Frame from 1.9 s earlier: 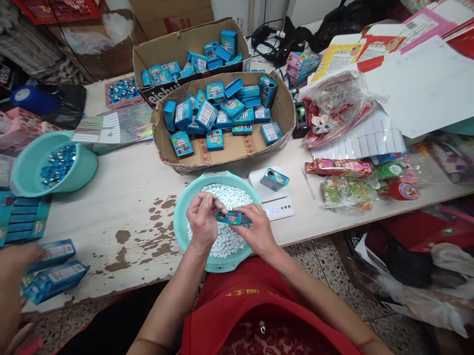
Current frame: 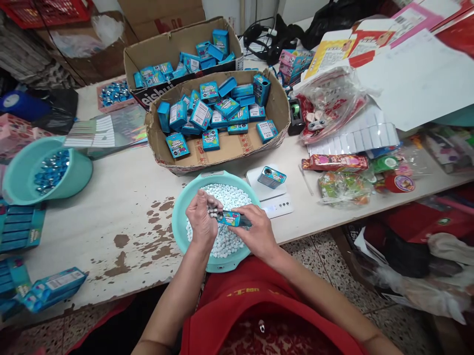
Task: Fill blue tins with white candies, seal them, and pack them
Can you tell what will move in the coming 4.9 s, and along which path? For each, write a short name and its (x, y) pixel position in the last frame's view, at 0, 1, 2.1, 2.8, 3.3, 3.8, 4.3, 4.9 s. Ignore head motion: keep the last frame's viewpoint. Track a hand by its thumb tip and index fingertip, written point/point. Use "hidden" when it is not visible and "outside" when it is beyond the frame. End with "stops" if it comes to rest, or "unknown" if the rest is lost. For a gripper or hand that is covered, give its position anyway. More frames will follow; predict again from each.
blue candy tin: (233, 219) (320, 209) (316, 205) (316, 205) (316, 205) (315, 201) (315, 206) (315, 206)
blue candy tin: (272, 177) (272, 177) (241, 201) (264, 187) (273, 175) (273, 175) (273, 175) (270, 168)
blue candy tin: (210, 140) (210, 140) (210, 140) (210, 140) (213, 137) (217, 137) (274, 240) (292, 229)
left hand: (203, 189)/(212, 203) (204, 188)/(206, 201) (209, 173)/(221, 188) (214, 179)/(217, 191) (222, 140)/(212, 138) (225, 140)/(215, 135) (251, 225)/(249, 218) (264, 175)/(265, 165)
right hand: (231, 223)/(230, 211) (320, 213)/(329, 207) (239, 205)/(240, 194) (263, 191)/(268, 181) (280, 183)/(291, 169) (339, 195)/(342, 189) (281, 238)/(278, 222) (294, 226)/(298, 218)

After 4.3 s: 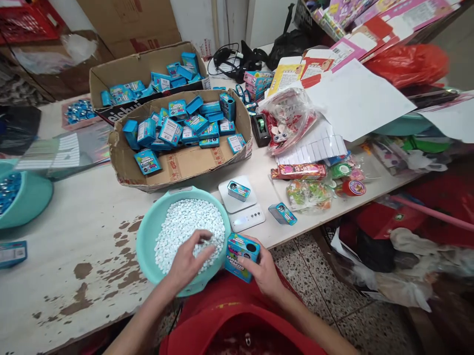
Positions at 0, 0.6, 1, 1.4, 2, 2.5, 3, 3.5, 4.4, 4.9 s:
blue candy tin: (238, 190) (233, 184) (96, 241) (97, 245) stops
blue candy tin: (241, 256) (259, 243) (265, 250) (246, 275) (238, 264) (197, 241) (194, 241) (190, 238) (200, 238) (204, 234)
left hand: (214, 245)/(213, 237) (228, 192)/(229, 181) (103, 241)/(86, 246) (149, 233)/(141, 227) (190, 215)/(194, 215) (158, 218)/(164, 221) (159, 212)/(164, 218) (156, 212)/(165, 221) (173, 206)/(178, 207) (195, 223)/(194, 227)
right hand: (239, 256)/(240, 239) (256, 241)/(262, 232) (282, 235)/(266, 225) (265, 241)/(241, 243) (255, 231)/(236, 238) (196, 247)/(198, 234) (188, 248)/(190, 233) (185, 245)/(187, 232) (197, 245)/(200, 229) (204, 240)/(208, 226)

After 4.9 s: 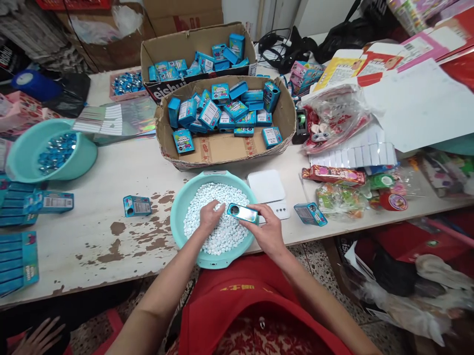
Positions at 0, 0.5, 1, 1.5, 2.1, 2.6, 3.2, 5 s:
blue candy tin: (243, 213) (230, 221) (232, 216) (230, 213) (236, 217) (245, 208) (274, 179) (272, 182)
blue candy tin: (184, 141) (184, 141) (184, 141) (184, 141) (184, 141) (184, 141) (186, 145) (250, 222)
left hand: (224, 204)/(222, 207) (203, 194)/(204, 199) (210, 187)/(211, 194) (215, 186)/(215, 193) (219, 186)/(218, 194) (218, 199)/(216, 198) (190, 148)/(185, 137) (214, 196)/(214, 199)
right hand: (241, 219)/(246, 206) (225, 225)/(228, 214) (228, 222)/(231, 211) (226, 221)/(229, 210) (230, 221)/(234, 209) (248, 212)/(251, 199) (274, 181)/(281, 175) (245, 226)/(251, 217)

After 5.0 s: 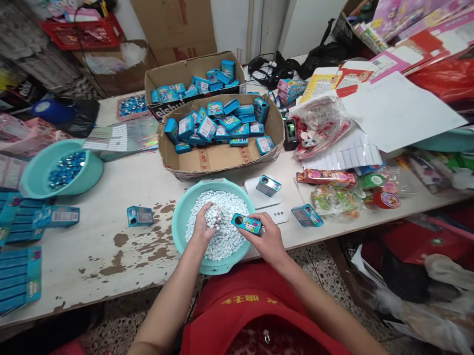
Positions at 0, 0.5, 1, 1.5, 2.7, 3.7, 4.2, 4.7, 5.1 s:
blue candy tin: (247, 224) (222, 221) (226, 217) (226, 223) (238, 214) (220, 224) (227, 219) (227, 226) (231, 223)
left hand: (213, 202)/(213, 205) (202, 193)/(202, 198) (208, 190)/(208, 198) (204, 195)/(204, 200) (228, 215)/(228, 214) (204, 189)/(204, 199) (205, 188)/(210, 200) (209, 196)/(213, 209) (192, 191)/(198, 202)
right hand: (241, 229)/(247, 219) (218, 223)/(221, 213) (220, 224)/(224, 213) (218, 227)/(222, 215) (233, 219)/(238, 208) (211, 226)/(218, 216) (219, 223)/(223, 213) (218, 230)/(222, 219) (227, 230)/(231, 218)

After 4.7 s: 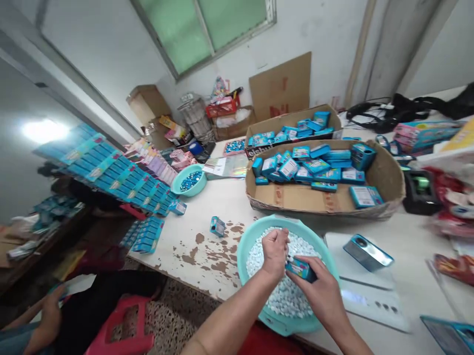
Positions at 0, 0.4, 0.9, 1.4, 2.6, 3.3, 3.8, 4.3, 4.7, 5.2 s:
blue candy tin: (449, 336) (449, 336) (449, 336) (449, 336) (449, 336) (449, 336) (449, 336) (472, 343) stops
blue candy tin: (368, 253) (368, 253) (368, 253) (368, 253) (368, 253) (370, 246) (237, 209) (236, 215) stops
blue candy tin: (299, 268) (305, 269) (403, 351) outside outside (403, 344) (366, 251) stops
left hand: (288, 228)/(287, 243) (273, 218)/(274, 229) (310, 217)/(308, 233) (373, 199)/(364, 215) (296, 240)/(284, 252) (364, 252)/(380, 236) (242, 208)/(234, 204) (238, 215)/(231, 206) (288, 229)/(288, 224) (296, 249)/(294, 251)
right hand: (289, 267)/(294, 258) (300, 273)/(306, 262) (394, 347)/(405, 340) outside outside (396, 343)/(411, 342) (358, 248)/(370, 244) (442, 331)/(463, 332) (433, 332)/(445, 333) (361, 253)/(375, 247)

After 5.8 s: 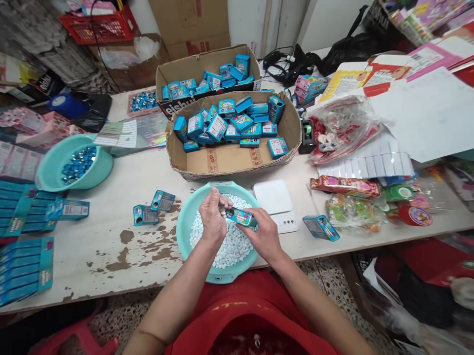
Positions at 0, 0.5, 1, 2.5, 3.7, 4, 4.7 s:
blue candy tin: (241, 217) (255, 211) (281, 194) (206, 215) (245, 226) (244, 227) (158, 228)
left hand: (216, 186)/(222, 204) (222, 192)/(224, 202) (232, 209)/(230, 203) (213, 224)/(207, 210) (230, 226)/(241, 223) (221, 221)/(225, 216) (157, 232)/(145, 229)
right hand: (239, 223)/(241, 211) (255, 219)/(258, 207) (290, 203)/(301, 192) (299, 225)/(323, 210) (241, 234)/(245, 221) (242, 236)/(248, 222) (319, 226)/(332, 225)

